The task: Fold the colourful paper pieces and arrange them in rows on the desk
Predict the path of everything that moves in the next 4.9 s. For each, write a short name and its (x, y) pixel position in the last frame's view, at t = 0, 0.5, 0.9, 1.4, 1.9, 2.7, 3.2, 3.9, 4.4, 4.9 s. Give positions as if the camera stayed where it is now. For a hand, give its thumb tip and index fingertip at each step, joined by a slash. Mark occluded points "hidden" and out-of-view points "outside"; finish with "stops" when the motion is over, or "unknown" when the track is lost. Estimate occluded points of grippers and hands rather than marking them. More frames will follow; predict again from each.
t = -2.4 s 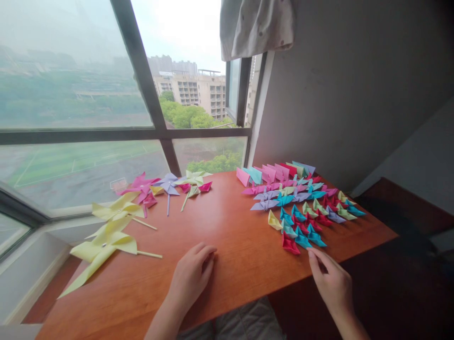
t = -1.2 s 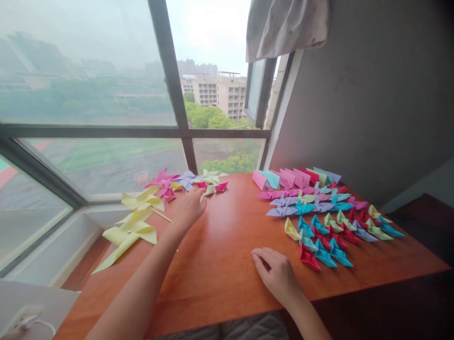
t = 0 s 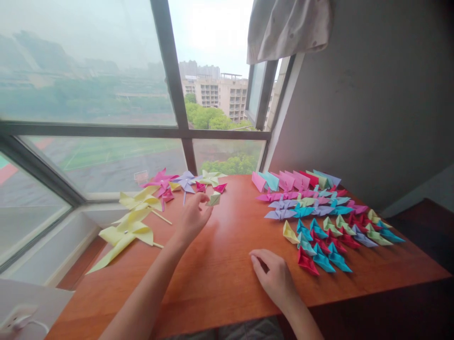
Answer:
light green paper boat: (214, 198) (246, 257) (245, 253) (341, 244) (357, 256) stops
magenta paper boat: (221, 188) (221, 188) (221, 188) (221, 188) (221, 188) (221, 188) (221, 188) (220, 187) (231, 208) (241, 259)
left hand: (208, 208)/(208, 203) (233, 264)/(244, 264) (224, 259)/(233, 248) (225, 258)/(230, 257) (225, 256)/(230, 256) (225, 257)/(230, 257) (219, 240)/(224, 236) (220, 190)/(217, 188) (219, 209)/(223, 212) (224, 259)/(232, 263)
right hand: (256, 257)/(249, 259) (257, 255)/(252, 246) (258, 256)/(255, 258) (355, 262)/(353, 256) (371, 271)/(369, 265) (372, 268)/(374, 260) (264, 256)/(256, 248) (260, 254)/(251, 250) (260, 252)/(253, 248) (256, 258)/(250, 254)

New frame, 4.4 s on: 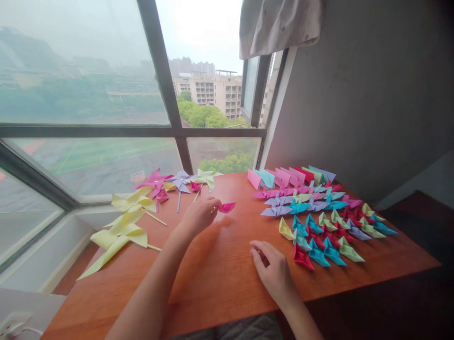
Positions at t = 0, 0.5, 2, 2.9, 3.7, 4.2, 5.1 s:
magenta paper boat: (226, 207) (236, 258) (366, 246) (364, 250) stops
magenta paper boat: (196, 187) (196, 187) (196, 187) (196, 187) (197, 187) (203, 186) (233, 256)
left hand: (214, 209)/(219, 211) (220, 259)/(228, 262) (217, 267)/(224, 266) (216, 265)/(223, 263) (200, 187)/(197, 187) (199, 192)/(201, 194) (221, 258)/(227, 262)
right hand: (256, 251)/(249, 247) (252, 257)/(246, 253) (383, 260)/(382, 256) (310, 254)/(308, 245) (251, 254)/(243, 252) (252, 252)/(245, 250) (250, 253)/(246, 250)

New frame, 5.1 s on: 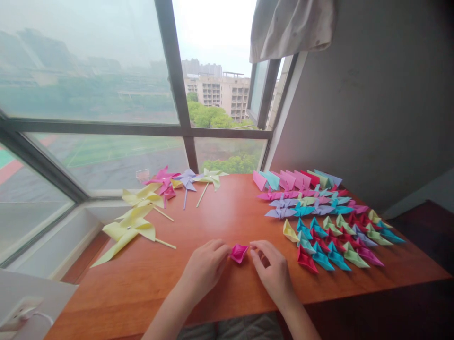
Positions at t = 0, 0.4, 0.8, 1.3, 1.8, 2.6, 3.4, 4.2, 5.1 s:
magenta paper boat: (238, 253) (238, 257) (239, 258) (274, 246) (400, 252) (384, 251) stops
pink paper boat: (169, 193) (169, 193) (169, 193) (169, 193) (169, 193) (169, 193) (169, 193) (169, 192) (231, 240)
left hand: (225, 255)/(231, 259) (225, 257)/(234, 253) (224, 257)/(232, 253) (225, 256)/(232, 254) (226, 255)/(232, 253) (227, 254)/(232, 253) (225, 257)/(232, 256) (165, 195)/(165, 196) (217, 241)/(222, 245)
right hand: (254, 251)/(250, 248) (249, 254)/(248, 247) (254, 258)/(247, 255) (292, 260)/(286, 256) (420, 268)/(419, 263) (396, 260)/(396, 255) (254, 254)/(244, 248) (250, 254)/(243, 255) (252, 251)/(245, 248)

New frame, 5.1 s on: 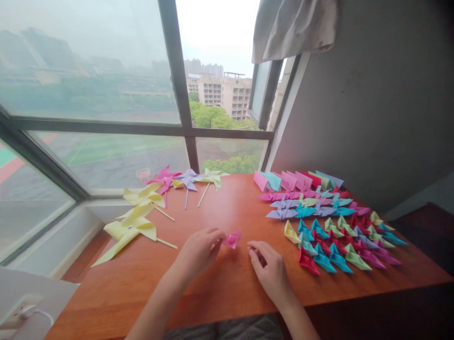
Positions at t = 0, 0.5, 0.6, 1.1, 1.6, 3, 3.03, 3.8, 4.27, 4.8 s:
pink paper boat: (232, 240) (236, 258) (236, 260) (236, 262) (238, 264) (406, 246) (413, 248) (402, 253) stops
left hand: (218, 241)/(223, 246) (224, 256)/(230, 262) (224, 259)/(231, 262) (224, 266)/(235, 265) (230, 265)/(238, 268) (230, 257)/(234, 256) stops
right hand: (253, 251)/(247, 249) (250, 255)/(244, 253) (249, 257)/(243, 256) (247, 260)/(241, 260) (244, 262)/(240, 262) (424, 266)/(425, 264) (432, 269)/(432, 267) (421, 267)/(417, 264) (429, 268)/(429, 264) unknown

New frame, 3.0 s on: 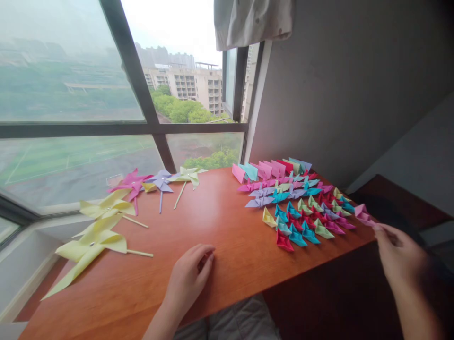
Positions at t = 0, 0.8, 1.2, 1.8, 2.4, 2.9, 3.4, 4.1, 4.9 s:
pink paper boat: (363, 215) (357, 221) stops
yellow paper boat: (149, 187) (149, 187) (149, 187) (149, 187) (149, 187) (149, 187) (149, 187) (149, 187) (169, 191)
left hand: (211, 255)/(216, 253) (212, 256)/(216, 254) (212, 256)/(216, 255) (213, 256)/(217, 255) (213, 256)/(217, 254) (213, 257)/(217, 254) (207, 253)/(212, 252) (151, 192)/(152, 187) (153, 186)/(153, 189)

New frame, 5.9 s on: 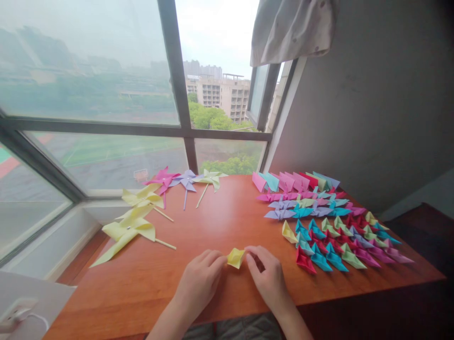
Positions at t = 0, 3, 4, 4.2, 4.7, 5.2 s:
yellow paper boat: (236, 258) (408, 252) stops
light green paper pinwheel: (211, 178) (211, 178) (211, 178) (209, 179) (220, 181) (234, 183)
left hand: (219, 266)/(228, 266) (218, 261)/(222, 260) (199, 208)/(200, 208) (198, 202)/(201, 202) (213, 206)/(213, 207) (233, 208)/(232, 210)
right hand: (250, 256)/(244, 253) (335, 242)/(333, 237) (242, 255)/(235, 255) stops

